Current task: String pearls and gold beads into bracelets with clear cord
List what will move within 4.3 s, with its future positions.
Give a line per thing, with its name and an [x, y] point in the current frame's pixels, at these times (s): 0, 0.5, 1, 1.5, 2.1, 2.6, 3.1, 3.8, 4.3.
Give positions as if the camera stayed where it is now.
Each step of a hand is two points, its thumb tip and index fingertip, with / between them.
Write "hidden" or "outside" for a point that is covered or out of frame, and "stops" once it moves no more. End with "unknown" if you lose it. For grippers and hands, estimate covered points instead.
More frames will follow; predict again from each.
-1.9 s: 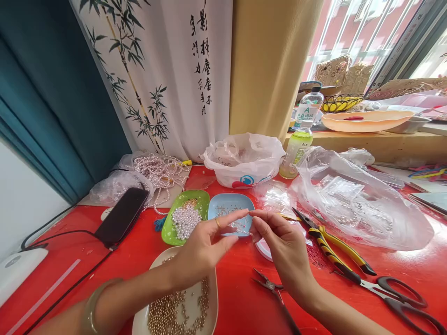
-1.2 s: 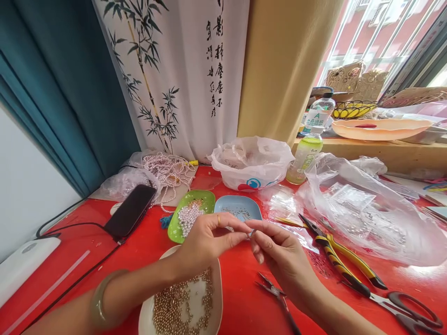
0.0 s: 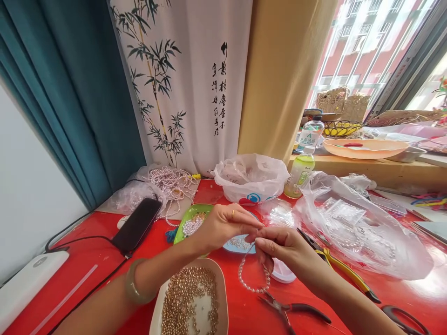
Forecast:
pearl bracelet: [254, 274] [239, 243] [245, 249] [234, 248] [223, 247] [223, 247] hidden hidden hidden
left hand: [260, 230]/[266, 226] [248, 210]/[250, 204] [233, 204]/[234, 203] [217, 211]/[216, 213] [191, 254]/[189, 251] [193, 275]/[191, 276] [201, 269]/[198, 272] [193, 267]/[196, 271] [193, 265]/[191, 276]
right hand: [253, 240]/[255, 257] [253, 211]/[245, 215] [233, 216]/[229, 216] [234, 222]/[230, 224] [215, 267]/[215, 284] [217, 266]/[218, 282] [226, 256]/[231, 273] [230, 259]/[227, 269] [228, 259]/[231, 277]

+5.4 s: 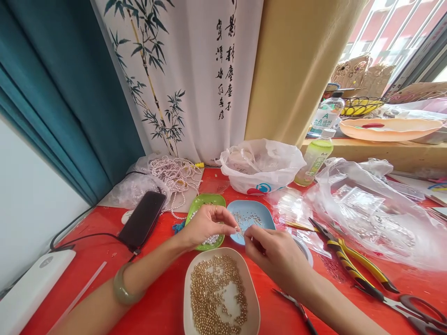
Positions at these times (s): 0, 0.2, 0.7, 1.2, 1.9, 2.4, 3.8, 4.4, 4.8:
pearl bracelet: hidden hidden hidden hidden hidden [256, 238] [264, 243] [269, 280] [267, 284]
left hand: [239, 232]/[235, 226] [239, 232]/[236, 227] [241, 233]/[235, 227] [242, 233]/[238, 227] [244, 241]/[238, 234] [260, 224]/[255, 223] [269, 222]/[263, 220] [282, 244]/[273, 239] [276, 244]/[272, 240]
right hand: [252, 240]/[252, 251] [251, 240]/[250, 251] [251, 242]/[252, 256] [248, 242]/[251, 258] [239, 236]/[249, 256] [264, 210]/[258, 211] [269, 213]/[269, 225] [278, 220]/[285, 236] [276, 214]/[286, 237]

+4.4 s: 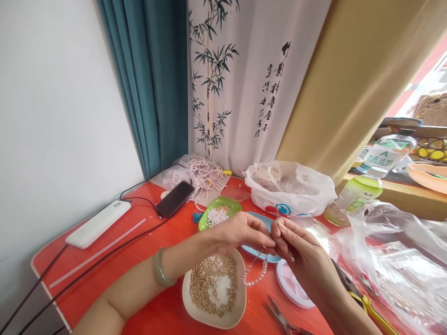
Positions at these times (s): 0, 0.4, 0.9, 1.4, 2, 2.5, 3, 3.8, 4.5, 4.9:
pearl bracelet: [256, 267] [253, 270] [264, 271] [256, 263] [259, 263] [258, 259] [261, 265] [266, 271] [266, 267] [275, 280]
left hand: [275, 246]/[270, 242] [270, 244]/[268, 242] [273, 248]/[272, 248] [275, 253]/[268, 244] [274, 255]/[270, 248] [271, 251]/[263, 248] [272, 238]/[275, 250] [285, 264]/[282, 255] [286, 257]/[294, 267] [283, 255]/[283, 254]
right hand: [276, 222]/[279, 239] [277, 220]/[280, 240] [289, 219]/[293, 234] [291, 217]/[297, 228] [287, 214]/[293, 223] [292, 215]/[298, 225] [298, 212]/[299, 222] [303, 212]/[302, 223] [311, 214]/[295, 238] [289, 220]/[282, 211]

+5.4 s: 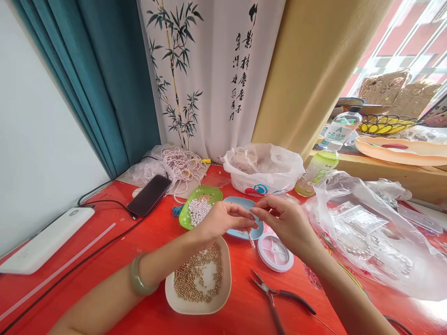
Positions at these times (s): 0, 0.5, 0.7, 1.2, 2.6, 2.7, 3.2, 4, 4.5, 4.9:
pearl bracelet: [252, 238] [246, 235] [241, 234] [239, 238] [230, 236] [231, 236] [235, 227] [239, 230] [233, 236] [232, 243]
left hand: [257, 222]/[254, 220] [252, 212]/[247, 212] [250, 210]/[245, 210] [252, 222]/[246, 223] [244, 219]/[243, 214] [244, 229]/[243, 216] [238, 228]/[241, 207] [239, 226]/[243, 222] [240, 223]/[238, 222] [245, 228]/[244, 231]
right hand: [252, 209]/[256, 218] [263, 225]/[266, 234] [282, 222]/[283, 231] [263, 219]/[259, 223] [236, 216]/[235, 224] [238, 213]/[238, 222] [235, 229]/[240, 234] [242, 225]/[248, 236] [247, 226]/[249, 237] [244, 223]/[251, 226]

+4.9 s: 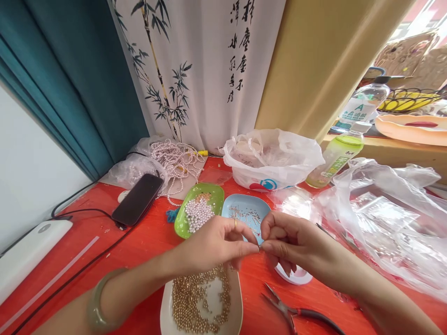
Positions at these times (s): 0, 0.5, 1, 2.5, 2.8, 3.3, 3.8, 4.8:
pearl bracelet: [242, 264] [242, 282] [248, 275] [258, 267] stops
left hand: [260, 249]/[257, 249] [256, 265]/[256, 261] [256, 251]/[257, 260] [251, 277]/[266, 284] [250, 272]/[263, 282] [212, 198]/[216, 199] [219, 201]/[220, 201] [237, 211]/[240, 212]
right hand: [258, 242]/[267, 244] [264, 251]/[267, 256] [276, 238]/[269, 238] [250, 211]/[241, 216] [243, 212]/[241, 221] [259, 220]/[255, 223] [254, 224]/[252, 226] [241, 216]/[236, 217]

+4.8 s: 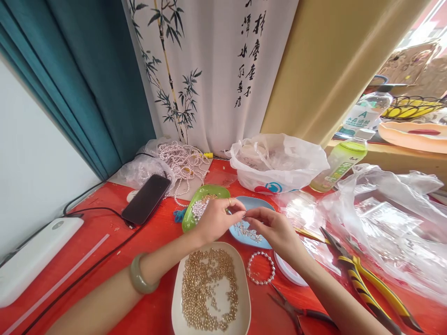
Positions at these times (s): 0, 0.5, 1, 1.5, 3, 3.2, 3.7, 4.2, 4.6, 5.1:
pearl bracelet: [261, 268] [261, 268] [261, 268] [261, 268] [261, 268] [261, 268] [261, 268] [261, 270] [266, 268] [260, 244]
small metal clasp: [244, 217] [248, 216] [254, 214] [253, 216] [252, 217] hidden hidden hidden hidden hidden
left hand: [244, 213]/[248, 214] [248, 217]/[250, 216] [251, 215]/[247, 209] [253, 215]/[248, 212] [254, 218]/[255, 220] [257, 223]/[262, 214] [261, 270]/[257, 272] [259, 286]/[242, 279] [255, 261]/[251, 267] [259, 218]/[258, 219]
right hand: [249, 218]/[244, 219] [250, 216]/[248, 221] [260, 213]/[257, 218] [261, 216]/[258, 221] [256, 221]/[249, 219] [266, 218]/[250, 215] [276, 212]/[263, 210] [278, 219]/[277, 219] [279, 210]/[276, 208] [263, 219]/[262, 233]

